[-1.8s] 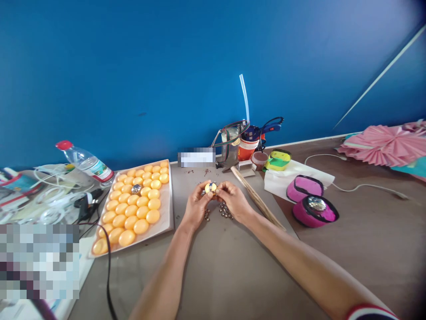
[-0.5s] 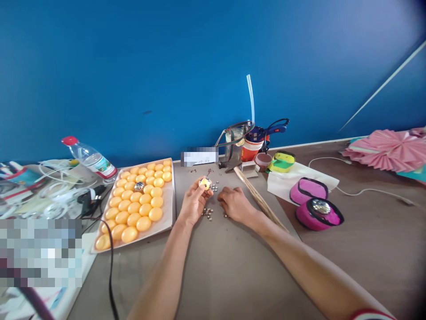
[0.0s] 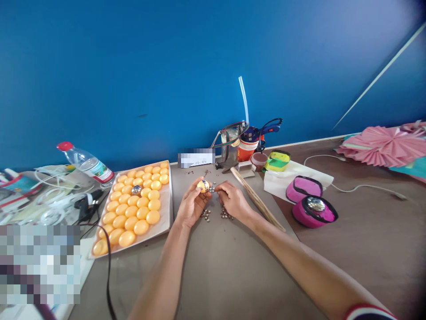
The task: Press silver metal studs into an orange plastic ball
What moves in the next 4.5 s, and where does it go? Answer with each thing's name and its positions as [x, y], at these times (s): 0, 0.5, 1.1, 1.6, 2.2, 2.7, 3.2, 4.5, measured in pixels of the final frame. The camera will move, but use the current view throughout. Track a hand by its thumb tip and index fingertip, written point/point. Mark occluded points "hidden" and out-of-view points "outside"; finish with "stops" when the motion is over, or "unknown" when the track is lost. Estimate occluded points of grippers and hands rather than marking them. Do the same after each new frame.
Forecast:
left hand: [201, 188]/[202, 177] [199, 187]/[202, 177] [206, 191]/[206, 180] [209, 193]/[209, 181] [212, 193]/[211, 181] [213, 194]/[211, 182] [196, 185]/[201, 176] [191, 183]/[200, 179]
right hand: [221, 192]/[214, 192] [217, 189]/[219, 190] [216, 190]/[217, 191] [215, 192]/[215, 193] [216, 192]/[216, 193] [216, 191]/[219, 194] [222, 194]/[219, 191] [218, 200]/[218, 198]

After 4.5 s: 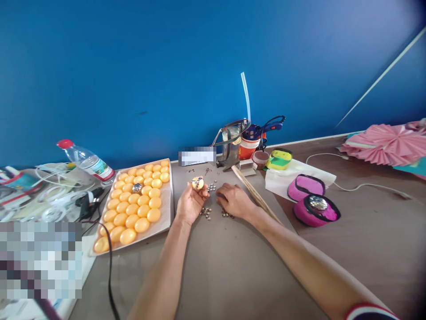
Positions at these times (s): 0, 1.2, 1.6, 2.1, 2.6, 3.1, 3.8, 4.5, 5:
orange plastic ball with silver studs: [198, 183] [200, 182] [200, 183] [201, 183] [202, 184] [205, 185] [209, 186] stops
left hand: [192, 182]/[201, 177] [197, 184]/[197, 173] [198, 184]/[198, 174] [198, 185]/[199, 174] [200, 185]/[200, 174] [202, 186]/[204, 176] [207, 189]/[210, 182] [208, 190]/[211, 183] [211, 191]/[212, 184]
right hand: [219, 198]/[219, 196] [224, 182]/[220, 184] [219, 189]/[218, 187] [218, 188]/[219, 189] [217, 189]/[215, 188] [218, 187]/[218, 188] [217, 189]/[216, 189] stops

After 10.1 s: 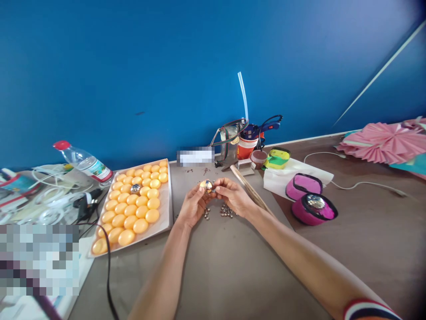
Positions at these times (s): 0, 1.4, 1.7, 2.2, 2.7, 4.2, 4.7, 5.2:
left hand: [204, 188]/[209, 183] [209, 192]/[211, 185] [199, 186]/[201, 176] [196, 185]/[197, 174] [197, 185]/[197, 174] [198, 185]/[204, 178] [197, 183]/[205, 179] [200, 183]/[213, 184]
right hand: [216, 189]/[217, 185] [216, 186]/[218, 187] [223, 179]/[222, 184] [218, 196]/[216, 191] [225, 197]/[223, 200] [220, 184]/[224, 185] [217, 188]/[218, 187] [212, 191]/[215, 192]

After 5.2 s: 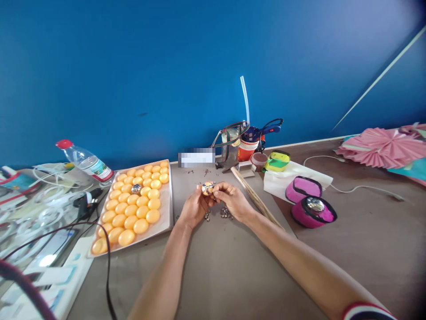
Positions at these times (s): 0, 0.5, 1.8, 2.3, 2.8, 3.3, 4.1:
left hand: [201, 184]/[214, 185] [202, 184]/[214, 186] [203, 185]/[215, 188] [203, 185]/[216, 188] [204, 186]/[215, 191] [201, 184]/[212, 187] [193, 183]/[205, 184]
right hand: [213, 192]/[216, 194] [213, 192]/[215, 195] [214, 193]/[215, 195] [214, 193]/[214, 195] [215, 193]/[216, 194] [219, 186]/[219, 187] [223, 194]/[220, 195]

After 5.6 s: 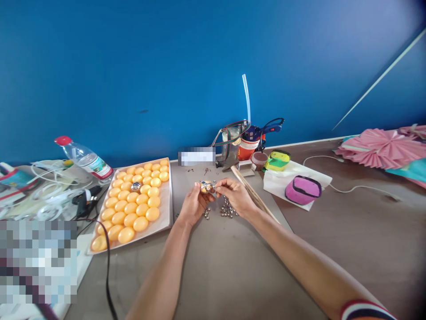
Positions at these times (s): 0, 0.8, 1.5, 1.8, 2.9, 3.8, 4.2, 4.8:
orange plastic ball with silver studs: [206, 187] [208, 189] [187, 182] [202, 185] [208, 189] stops
left hand: [199, 182]/[211, 186] [203, 183]/[213, 189] [183, 180]/[196, 178] [194, 181]/[206, 182] [202, 184]/[213, 185] stops

